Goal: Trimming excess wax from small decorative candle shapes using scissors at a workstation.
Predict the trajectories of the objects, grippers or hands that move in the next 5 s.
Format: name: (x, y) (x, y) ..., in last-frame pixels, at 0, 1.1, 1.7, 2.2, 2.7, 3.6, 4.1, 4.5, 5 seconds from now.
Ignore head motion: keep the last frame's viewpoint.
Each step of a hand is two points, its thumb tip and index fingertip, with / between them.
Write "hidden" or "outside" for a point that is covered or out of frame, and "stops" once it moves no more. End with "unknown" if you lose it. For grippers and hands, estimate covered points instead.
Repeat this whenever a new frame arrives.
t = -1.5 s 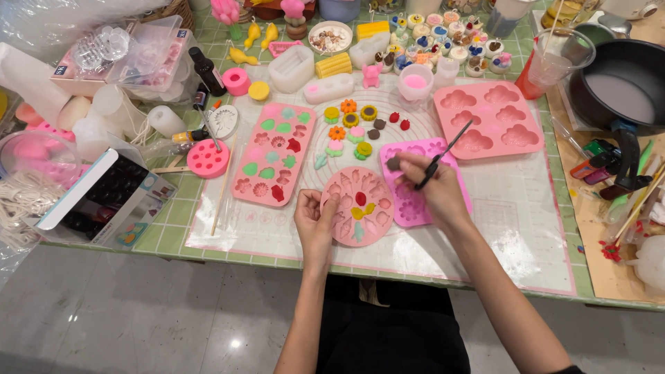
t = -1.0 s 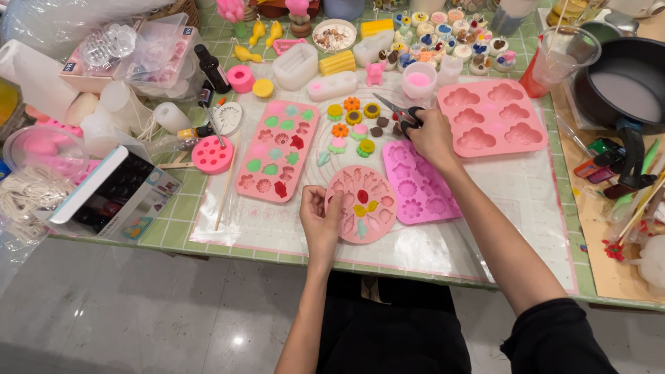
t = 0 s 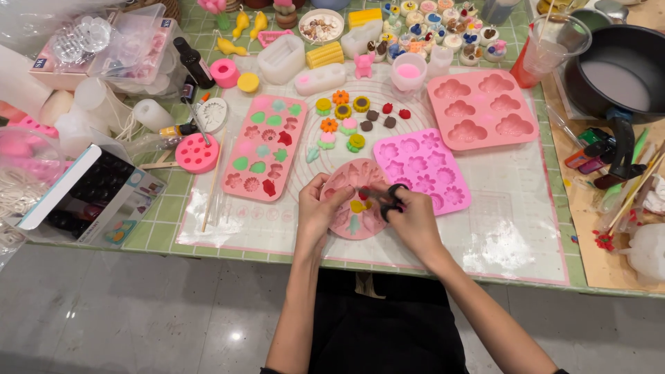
black-handled scissors: (386, 198) (441, 178) (462, 188) (433, 211) (408, 202) (402, 195) stops
small red wax shape: (364, 193) (391, 185) (373, 139) (384, 138) stops
left hand: (350, 189)/(344, 183) (372, 188)/(365, 168) (372, 147)/(376, 132) (358, 164)/(362, 147) (319, 197)/(322, 189) (361, 223)/(355, 210) (363, 223)/(357, 205) (363, 225)/(358, 199) (363, 224)/(365, 202)
right hand: (391, 211)/(386, 201) (405, 186)/(387, 173) (461, 202)/(453, 195) (413, 219)/(398, 221) (383, 218)/(375, 217) (385, 213)/(385, 215) stops

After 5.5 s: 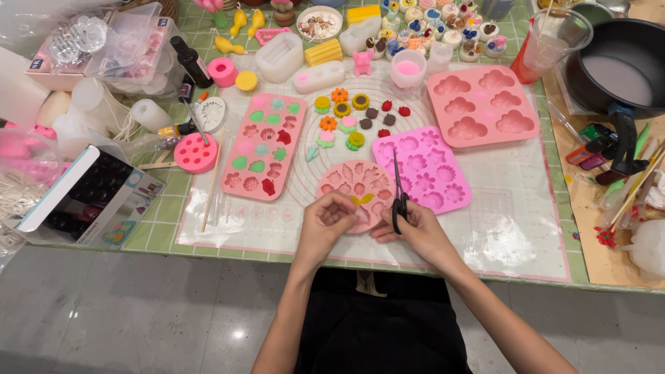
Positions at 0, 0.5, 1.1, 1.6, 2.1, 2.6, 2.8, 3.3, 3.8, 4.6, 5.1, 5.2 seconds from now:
black-handled scissors: (399, 194) (436, 191) (496, 170) (532, 125) (541, 148) (536, 169) (526, 171) (485, 161) (438, 171) (399, 188) (381, 194) (381, 195)
small pale pink wax shape: (359, 215) (388, 207) (435, 179) (485, 48) outside hidden hidden hidden hidden hidden hidden hidden
left hand: (356, 217)/(352, 210) (380, 206)/(379, 202) (422, 178)/(430, 167) (482, 44)/(480, 30) outside outside outside (515, 158)/(508, 151) (333, 171)/(331, 159) (352, 201)/(329, 188) (345, 197)/(325, 185) (344, 197)/(325, 185)
right hand: (387, 211)/(377, 212) (406, 211)/(422, 218) (454, 184)/(474, 193) (519, 119)/(499, 132) (526, 140)/(505, 151) (520, 161)/(501, 173) (514, 166)/(495, 175) (463, 176)/(458, 174) (418, 192)/(424, 188) (378, 207)/(383, 196) (358, 209)/(369, 197) (358, 208)/(366, 194)

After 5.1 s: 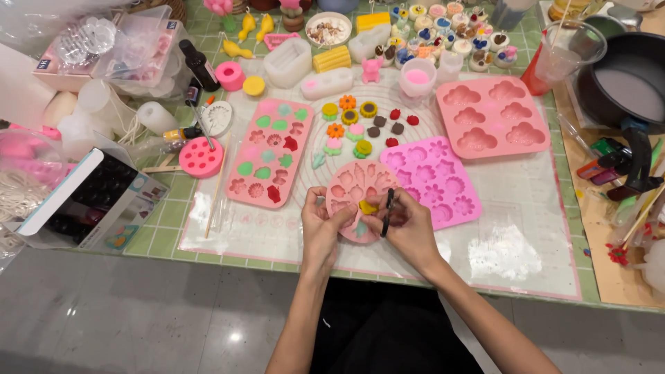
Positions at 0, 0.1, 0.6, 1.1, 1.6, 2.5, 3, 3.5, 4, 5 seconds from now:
black-handled scissors: (389, 206) (389, 207) (440, 180) (566, 191) (601, 234) (593, 246) (592, 244) (592, 248) (592, 251) (590, 256)
small yellow wax shape: (367, 207) (366, 208) (394, 201) (500, 177) (630, 188) (611, 192) (608, 191) (600, 188) (603, 196) (597, 203)
left hand: (352, 207)/(333, 195) (352, 207)/(333, 195) (345, 207)/(330, 188) (489, 178)/(497, 169) (608, 184)/(614, 189) (594, 189)/(598, 190) (593, 186)/(597, 186) (590, 183)/(599, 176) (596, 190)/(605, 182) (591, 197)/(595, 191)
right hand: (365, 220)/(377, 208) (366, 219)/(374, 205) (406, 195)/(412, 202) (534, 195)/(520, 205) (571, 241)/(565, 253) (566, 251)/(575, 273) (565, 250)/(575, 275) (567, 255)/(571, 273) (567, 260)/(577, 282) (566, 261)/(575, 286)

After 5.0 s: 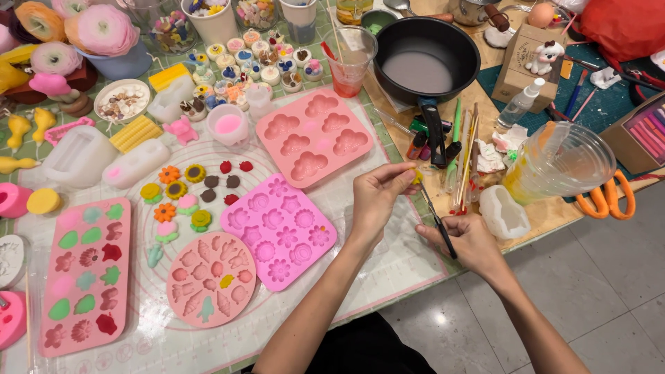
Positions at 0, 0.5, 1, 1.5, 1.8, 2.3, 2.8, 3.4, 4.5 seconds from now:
black-handled scissors: (436, 218) (439, 219) (445, 220) (455, 210) (464, 182) (462, 182) (465, 181) (470, 183) (477, 190)
small yellow wax shape: (417, 177) (421, 179) (425, 184) stops
left hand: (411, 173)/(415, 165) (415, 174)/(420, 167) (421, 179)/(424, 172) (421, 179)/(425, 170) (420, 181)/(425, 171) (421, 182)/(426, 172) (420, 180)/(426, 170) (423, 184)/(427, 175) (418, 178)/(424, 174)
right hand: (422, 231)/(438, 248) (425, 230)/(439, 247) (432, 232)/(444, 250) (434, 221)/(443, 241) (449, 181)/(430, 192) (438, 188)/(429, 193) (437, 187)/(427, 193) (439, 186)/(430, 197) (438, 188)/(431, 184)

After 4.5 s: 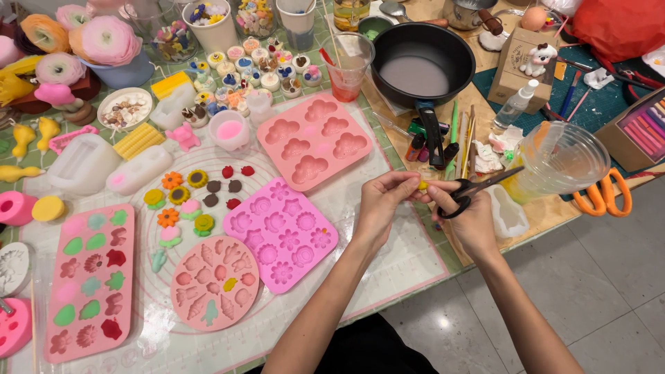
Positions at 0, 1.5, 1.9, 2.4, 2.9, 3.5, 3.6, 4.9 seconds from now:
black-handled scissors: (471, 189) (478, 195) (477, 192) (476, 195) (437, 180) (440, 172) (426, 181) (265, 257)
round pink silicone mold: (215, 283) (215, 283) (215, 283) (215, 283) (215, 283) (215, 283) (215, 283) (225, 260)
small yellow wax shape: (423, 185) (427, 184) (428, 186) (429, 184) (377, 175) (175, 243) (175, 248) (175, 248)
small mint green wax shape: (211, 311) (211, 311) (211, 311) (211, 311) (211, 311) (211, 311) (211, 311) (226, 291)
left hand: (413, 179)/(419, 175) (425, 190)/(429, 173) (429, 191)/(428, 181) (427, 190)/(431, 175) (370, 187)/(371, 171) (169, 253)/(161, 244) (162, 258)/(152, 249) (208, 292)/(185, 281)
right hand: (433, 188)/(427, 185) (439, 187)/(433, 183) (438, 188)/(431, 186) (438, 188)/(434, 186) (430, 198)/(432, 207) (425, 188)/(434, 194) (414, 197)/(424, 210) (246, 286)/(241, 270)

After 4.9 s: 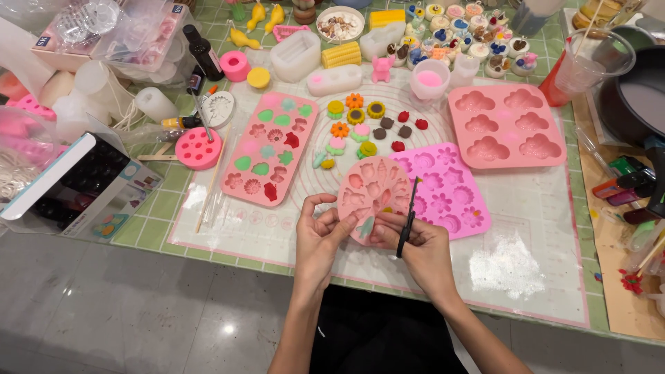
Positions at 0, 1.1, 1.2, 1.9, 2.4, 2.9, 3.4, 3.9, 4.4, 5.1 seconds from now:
black-handled scissors: (409, 216) (437, 206) (439, 206) (422, 207) (451, 199) (561, 211) outside outside (574, 237) (413, 209)
round pink silicone mold: (374, 199) (360, 212) (360, 212) (360, 212) (360, 212) (360, 212) (360, 212) (360, 212) (360, 212) (379, 219)
small mint green wax shape: (367, 225) (385, 224) (386, 223) (317, 153) (323, 150) (331, 147) stops
left hand: (354, 218)/(338, 198) (395, 236)/(380, 217) (391, 233)/(381, 218) (302, 146)/(316, 146) (321, 149)/(331, 143) (551, 194)/(542, 157) (652, 224)/(639, 231) (607, 224)/(612, 223) (437, 161)/(427, 160) (376, 233)/(348, 211)
right hand: (383, 231)/(380, 215) (407, 212)/(387, 204) (408, 214)/(389, 203) (430, 229)/(429, 223) (452, 221)/(442, 216) (539, 234)/(566, 232) (635, 291)/outside (654, 296)/(663, 303) (557, 246)/(534, 250) (402, 231)/(401, 218)

